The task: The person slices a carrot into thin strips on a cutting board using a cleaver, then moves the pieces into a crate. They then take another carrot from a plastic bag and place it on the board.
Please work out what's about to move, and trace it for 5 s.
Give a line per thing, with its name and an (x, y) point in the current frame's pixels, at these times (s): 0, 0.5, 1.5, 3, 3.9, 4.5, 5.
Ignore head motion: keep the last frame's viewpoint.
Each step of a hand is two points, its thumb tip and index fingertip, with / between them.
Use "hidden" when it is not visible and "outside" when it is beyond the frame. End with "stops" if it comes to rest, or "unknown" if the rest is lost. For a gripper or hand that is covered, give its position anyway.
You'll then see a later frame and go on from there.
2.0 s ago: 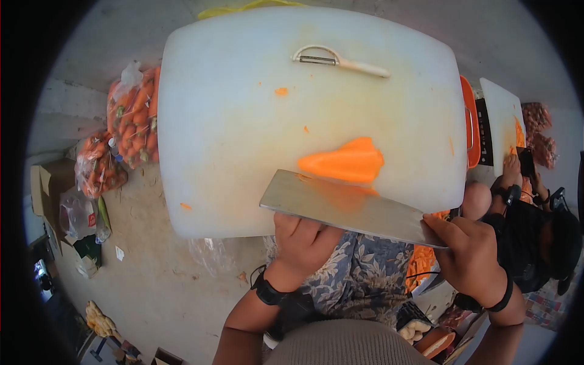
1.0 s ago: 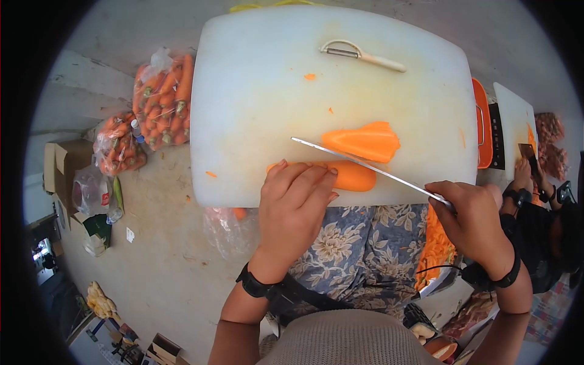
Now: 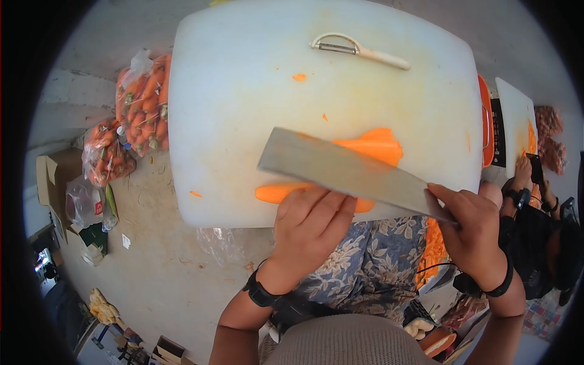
steel cleaver: (351, 173) (445, 129) (424, 140) (423, 123) (417, 125) (358, 188) (367, 202)
peeled carrot: (315, 195) (251, 102) stops
stack of carrot slices: (372, 147) (372, 147) (386, 167) (387, 183) (385, 186) (386, 167) (381, 169)
left hand: (339, 215)/(350, 202) (279, 116)/(285, 88) (400, 201)/(392, 143) (391, 147)/(395, 134) (379, 211)/(386, 178) (364, 216)/(376, 204) (367, 219)/(371, 201)
right hand: (445, 218)/(436, 189) (471, 187)/(474, 183) (468, 196)/(469, 185) (466, 179)/(465, 172) (462, 181)/(461, 173) (451, 219)/(441, 189) (460, 229)/(446, 191)

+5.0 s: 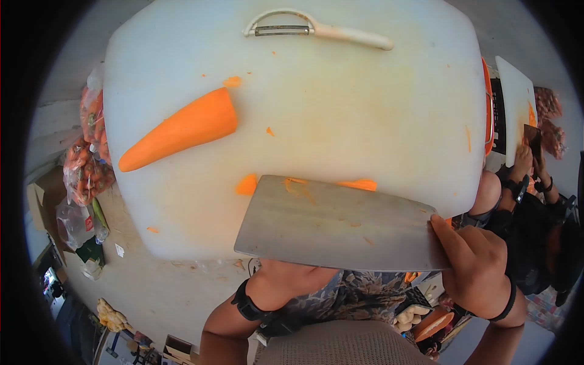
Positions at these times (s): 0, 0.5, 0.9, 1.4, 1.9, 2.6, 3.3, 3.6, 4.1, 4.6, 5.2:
steel cleaver: (339, 225) (338, 221) (314, 215) (334, 227) (318, 233) (311, 231) (305, 223) (327, 239) (336, 246) (313, 227) (316, 248)
right hand: (452, 258)/(439, 217) (453, 257)/(438, 210) (431, 234)/(415, 198) (446, 245)/(434, 212) (440, 243)/(425, 210) (437, 247)/(420, 210) (427, 234)/(411, 204) (449, 255)/(435, 219) (451, 258)/(437, 221) (429, 240)/(414, 207) (436, 254)/(424, 223)

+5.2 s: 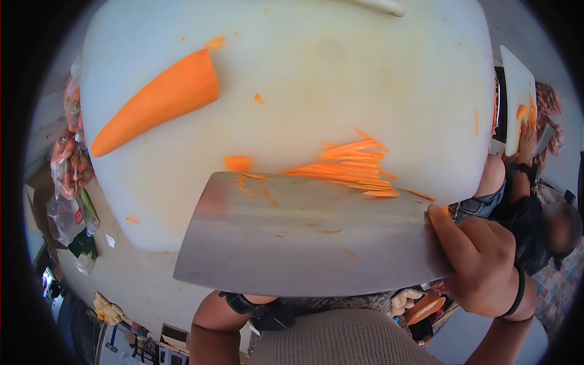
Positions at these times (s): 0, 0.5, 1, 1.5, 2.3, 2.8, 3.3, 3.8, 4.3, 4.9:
steel cleaver: (312, 235) (311, 233) (296, 236) (318, 237) (282, 213) (308, 244) (309, 224) (278, 211) (304, 236) (311, 230)
left hand: (326, 261)/(332, 239) (326, 246)/(334, 226) (318, 267)/(322, 237) (313, 272)/(319, 241) (334, 234)/(344, 210) (318, 261)/(326, 240) (323, 255)/(330, 232) (334, 232)/(346, 213) (316, 259)/(323, 233) (322, 256)/(326, 228)
right hand: (445, 243)/(435, 210) (444, 237)/(434, 203) (443, 246)/(422, 197) (449, 243)/(438, 210) (431, 232)/(402, 185) (448, 252)/(436, 215) (448, 247)/(432, 206) (430, 235)/(400, 185) (452, 265)/(435, 213) (450, 255)/(434, 211)

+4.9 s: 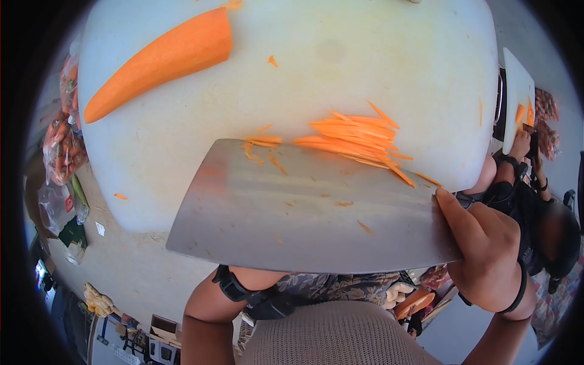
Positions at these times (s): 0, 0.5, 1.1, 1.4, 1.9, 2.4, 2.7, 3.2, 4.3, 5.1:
steel cleaver: (314, 211) (286, 193) (301, 222) (311, 218) (307, 213) (272, 186) (292, 213) (318, 213) (290, 188) (312, 132)
stack of carrot slices: (354, 140) (358, 137) (355, 143) (356, 143) (358, 143) (352, 139) (357, 146) (356, 144) (362, 144) (371, 168)
left hand: (324, 240)/(329, 210) (331, 223)/(348, 200) (319, 246)/(330, 223) (321, 249)/(332, 226) (319, 249)/(328, 226) (337, 213)/(347, 195) (318, 233)/(325, 214) (317, 237)/(323, 214) (328, 210)/(340, 192) (360, 198)/(360, 183)
right hand: (456, 240)/(444, 192) (436, 218)/(414, 173) (452, 245)/(438, 194) (452, 238)/(443, 198) (449, 234)/(439, 193) (432, 218)/(407, 173) (453, 249)/(433, 193) (454, 246)/(445, 199) (434, 215)/(419, 181) (414, 187)/(413, 165)

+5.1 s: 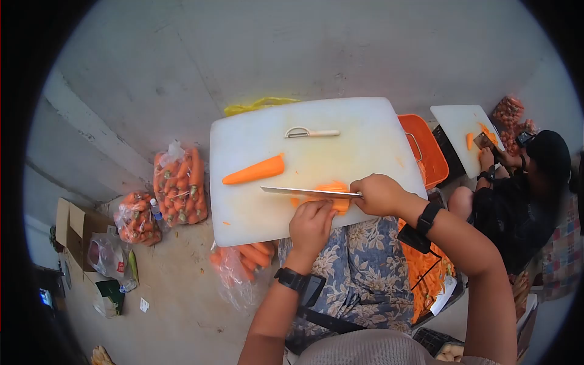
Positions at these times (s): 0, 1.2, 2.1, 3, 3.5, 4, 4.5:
steel cleaver: (310, 192) (331, 212) (326, 223) (321, 221) (309, 220) (319, 224) (323, 227)
left hand: (334, 212)/(330, 204) (330, 223)/(333, 212) (338, 232)/(337, 218) (335, 226)/(335, 213) (333, 227)/(333, 215) (337, 236)/(334, 223) (337, 234)/(335, 220)
right hand: (358, 201)/(357, 196) (387, 219)/(378, 207) (388, 216)/(371, 200) (377, 213)/(366, 199) (372, 214)/(357, 199) (386, 217)/(367, 200) (389, 221)/(368, 201)

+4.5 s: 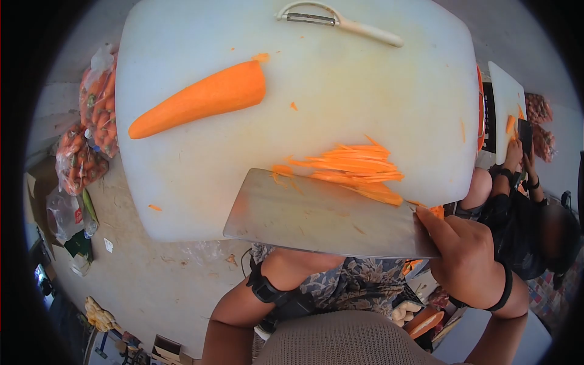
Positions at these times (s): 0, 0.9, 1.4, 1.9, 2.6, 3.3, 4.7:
steel cleaver: (328, 216) (309, 194) (311, 173) (316, 195) (306, 182) (310, 174) (315, 129)
stack of carrot slices: (354, 167) (356, 166) (360, 166) (357, 166) (355, 164) (353, 171) (362, 196)
left hand: (348, 229)/(352, 208) (344, 217)/(356, 208) (344, 210)/(353, 199) (338, 212)/(351, 202) (340, 214)/(351, 204) (343, 211)/(353, 199) (350, 208)/(354, 206)
right hand: (436, 249)/(423, 208) (420, 225)/(405, 198) (416, 219)/(411, 201) (427, 236)/(416, 212) (413, 219)/(404, 205) (412, 227)/(409, 209) (385, 192)/(392, 183)

